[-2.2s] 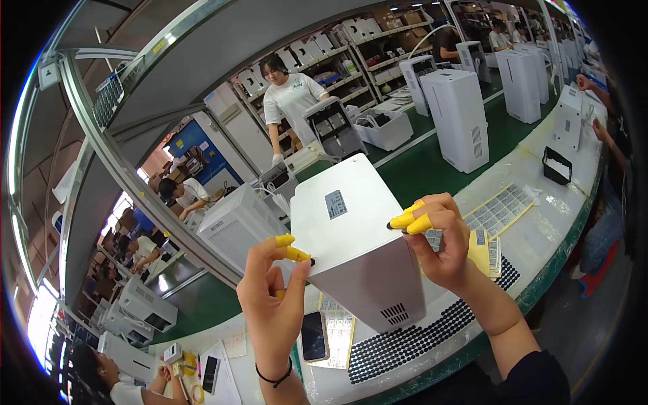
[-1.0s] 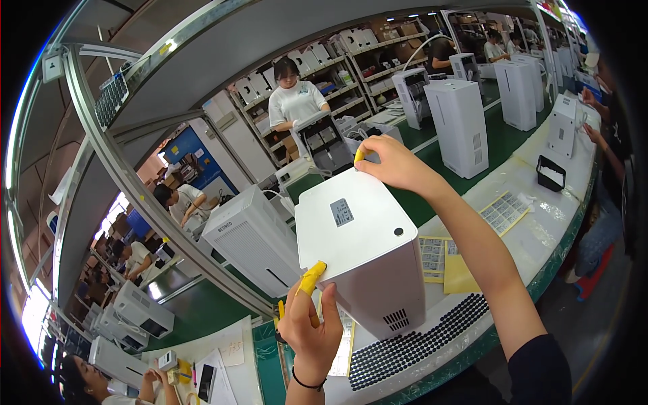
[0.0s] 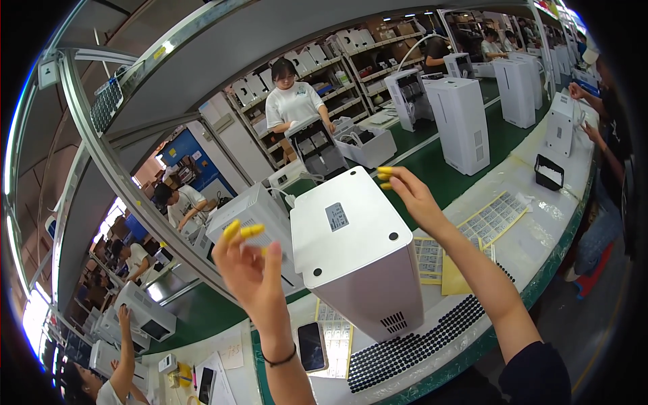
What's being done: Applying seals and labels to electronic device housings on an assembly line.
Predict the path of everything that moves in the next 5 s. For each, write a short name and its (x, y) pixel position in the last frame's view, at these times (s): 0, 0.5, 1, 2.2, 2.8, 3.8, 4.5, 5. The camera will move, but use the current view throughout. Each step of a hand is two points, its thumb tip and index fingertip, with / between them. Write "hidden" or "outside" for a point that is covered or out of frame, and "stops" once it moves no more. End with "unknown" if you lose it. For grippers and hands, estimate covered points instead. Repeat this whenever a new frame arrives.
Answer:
white appliance housing: (358, 253) (358, 253) (358, 253) (355, 251) (362, 198) (361, 179) (374, 174) (381, 166)
black rubber foot pad: (393, 236) (393, 236) (393, 236) (390, 240) (429, 220) hidden hidden hidden
black rubber foot pad: (317, 271) (317, 271) (317, 271) (313, 275) (369, 264) (340, 160) (356, 140) (361, 146)
black rubber foot pad: (352, 172) (352, 172) (352, 172) (351, 172) (356, 125) hidden hidden hidden
black rubber foot pad: hidden (299, 200) (303, 199) (302, 198) (302, 162) hidden hidden hidden
left hand: (274, 245)/(237, 226) (294, 201)/(283, 177) (300, 203)/(294, 176) (424, 324)/(438, 307) (402, 250)/(409, 237) (383, 259)/(387, 252) (370, 244)/(368, 237) (362, 211)/(368, 214)
right hand: (388, 184)/(380, 182) (401, 262)/(403, 260) (402, 263)/(405, 260) (411, 250)/(399, 199) (411, 202)/(408, 168) (376, 135)/(372, 130) (388, 122)/(383, 120) (397, 123)/(392, 120)

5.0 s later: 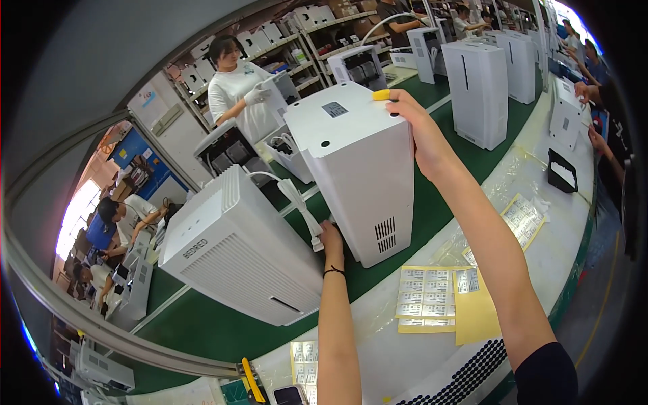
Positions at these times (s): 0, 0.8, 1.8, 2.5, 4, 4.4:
white appliance housing: (359, 174) (364, 181) (576, 296) stops
white appliance housing: (243, 251) (243, 251) (311, 313) (312, 296) (325, 298) (325, 298)
left hand: (324, 221)/(330, 222) (213, 262)/(172, 260) (274, 368)/(285, 342) outside/(276, 392) (467, 366)/(463, 346) (467, 365)/(463, 344)
right hand: (390, 103)/(377, 99) (362, 102)/(367, 91) (371, 268)/(345, 289) (362, 272)/(337, 276) (452, 285)/(455, 279) (467, 286)/(469, 285)

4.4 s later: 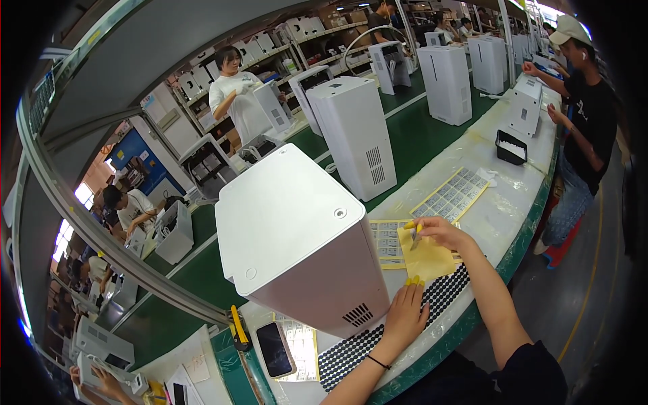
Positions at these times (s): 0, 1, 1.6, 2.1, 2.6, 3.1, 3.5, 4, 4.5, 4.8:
white appliance housing: (304, 243) (310, 253) (340, 301) (341, 300) stops
silver rating label: (416, 235) (307, 201) (346, 311) (351, 311) (348, 308) (351, 306) (354, 307) (359, 306) (357, 309) (353, 308)
left hand: (427, 305)/(420, 285) (264, 303)/(223, 257) outside/(262, 384) outside/(279, 387) outside/(279, 385) outside/(286, 385) unknown
right hand: (419, 234)/(421, 234) (300, 184)/(272, 147) (333, 323)/(301, 266) (330, 322)/(307, 277) (324, 322)/(309, 289) (325, 324)/(311, 301) (328, 321)/(313, 305) (332, 322)/(314, 306) (334, 323)/(330, 309) (329, 321)/(326, 306)

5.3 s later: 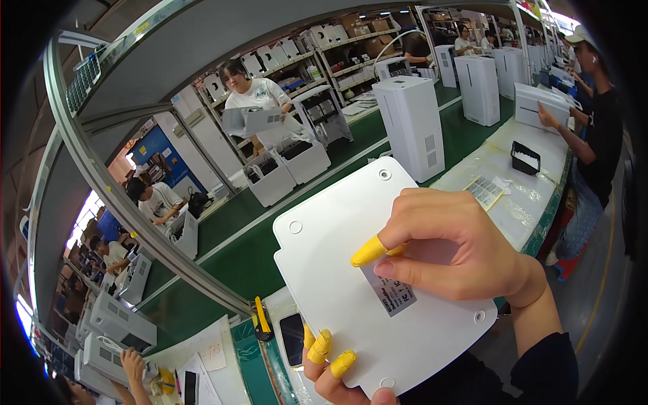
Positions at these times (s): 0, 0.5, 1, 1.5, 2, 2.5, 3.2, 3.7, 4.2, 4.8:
white appliance housing: (380, 283) (380, 284) (384, 284) (393, 295) (355, 236) (343, 238) (347, 234) stops
silver rating label: (389, 286) (389, 286) (395, 291) (410, 304) (336, 207) (320, 188) stops
black rubber foot pad: hidden hidden hidden hidden hidden hidden hidden (430, 281) (394, 189) (384, 198)
left hand: (387, 392)/(343, 348) (389, 390)/(340, 347) (393, 389)/(342, 348) (408, 402)/(366, 371) (320, 294)/(281, 254) (294, 253)/(271, 229) (388, 336)/(392, 327) (407, 327)/(410, 312) (407, 329)/(415, 315) (411, 325)/(413, 317)
right hand: (383, 274)/(383, 260) (386, 274)/(386, 263) (394, 287)/(387, 270) (377, 245)/(355, 171) (432, 219)/(430, 214) (418, 307)/(420, 301) (407, 325)/(402, 321) (434, 285)/(439, 278) (406, 195)/(411, 183) (395, 194)/(399, 187)

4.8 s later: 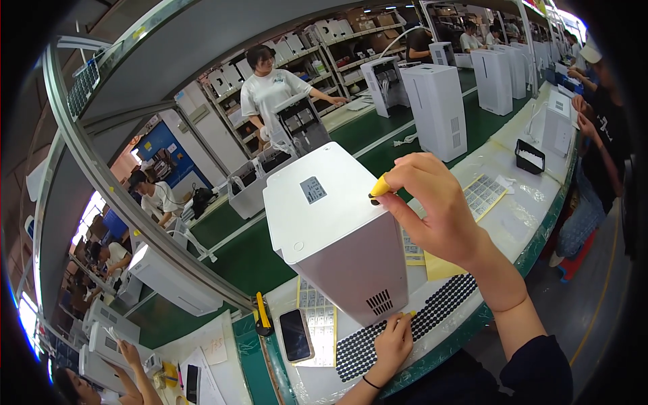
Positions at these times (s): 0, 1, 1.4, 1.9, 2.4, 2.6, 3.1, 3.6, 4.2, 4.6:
white appliance housing: (340, 235) (340, 235) (340, 235) (340, 235) (345, 235) (363, 231) (381, 268) (391, 290) (401, 291) (407, 288)
silver rating label: (313, 189) (313, 189) (313, 189) (313, 189) (320, 195) (343, 199) (384, 269) (402, 299) (413, 301) (419, 298)
black rubber foot pad: (375, 201) hidden hidden hidden hidden hidden hidden (493, 334) (501, 333) (513, 329)
black rubber foot pad: hidden hidden (295, 246) (313, 257) (332, 268) (339, 272) (383, 371) (409, 394) (419, 394) (433, 394)
black rubber foot pad: hidden (387, 180) (386, 182) (389, 182) (410, 187) (436, 210) (507, 283) (416, 186) (429, 189) (432, 187)
left hand: (408, 325)/(410, 317) (289, 279)/(256, 271) (289, 245)/(256, 212) (314, 262)/(297, 241) (326, 277)/(302, 268) (325, 295)/(267, 278) (368, 354)/(313, 307) (399, 385)/(357, 345) (406, 384)/(369, 346) (411, 385)/(376, 351)
right hand: (387, 198)/(390, 191) (392, 190)/(393, 173) (390, 190)/(393, 176) (394, 188)/(396, 175) (414, 196)/(409, 178) (452, 212)/(451, 190) (493, 291)/(487, 267) (428, 188)/(440, 173) (450, 201)/(451, 193) (434, 186)/(412, 138)

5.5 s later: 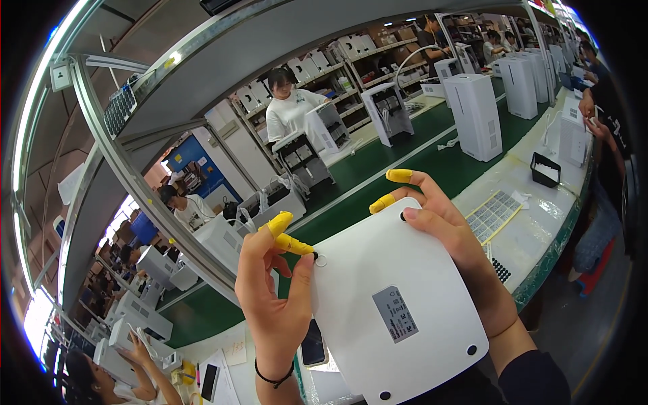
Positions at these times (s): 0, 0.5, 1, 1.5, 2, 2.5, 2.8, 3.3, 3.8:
white appliance housing: (395, 304) (396, 300) (395, 298) (399, 298) (400, 294) (361, 247) (362, 243) (315, 214) (338, 192)
silver rating label: (395, 314) (394, 311) (396, 307) (401, 312) (400, 302) (339, 227) (333, 206) (292, 207) (318, 172)
black rubber foot pad: (472, 350) (472, 347) (473, 342) (476, 344) (476, 338) (407, 251) (377, 220) (335, 242) (352, 184)
black rubber foot pad: (385, 395) (385, 392) (386, 389) (393, 390) (390, 385) (330, 297) (313, 254) (279, 263) (311, 208)
black rubber foot pad: (403, 216) (402, 214) (403, 211) (409, 214) (406, 206) (349, 173) (350, 167) (312, 150) (327, 141)
black rubber foot pad: (315, 256) (324, 257) (322, 255) (324, 251) (326, 247) (314, 209) (308, 191) (270, 176) (296, 158)
left hand: (309, 259)/(277, 224) (313, 262)/(304, 241) (304, 266)/(272, 230) (330, 258)/(318, 219) (328, 251)/(313, 209) (292, 208)/(286, 191) (357, 296)/(344, 279) (378, 271)/(393, 257) (403, 267)/(405, 253)
right hand: (411, 214)/(392, 181) (405, 209)/(392, 179) (408, 204)/(394, 176) (414, 209)/(398, 177) (410, 200)/(397, 175) (428, 253)/(410, 205) (377, 257)/(381, 198) (349, 255)/(345, 217) (346, 195)/(347, 177)

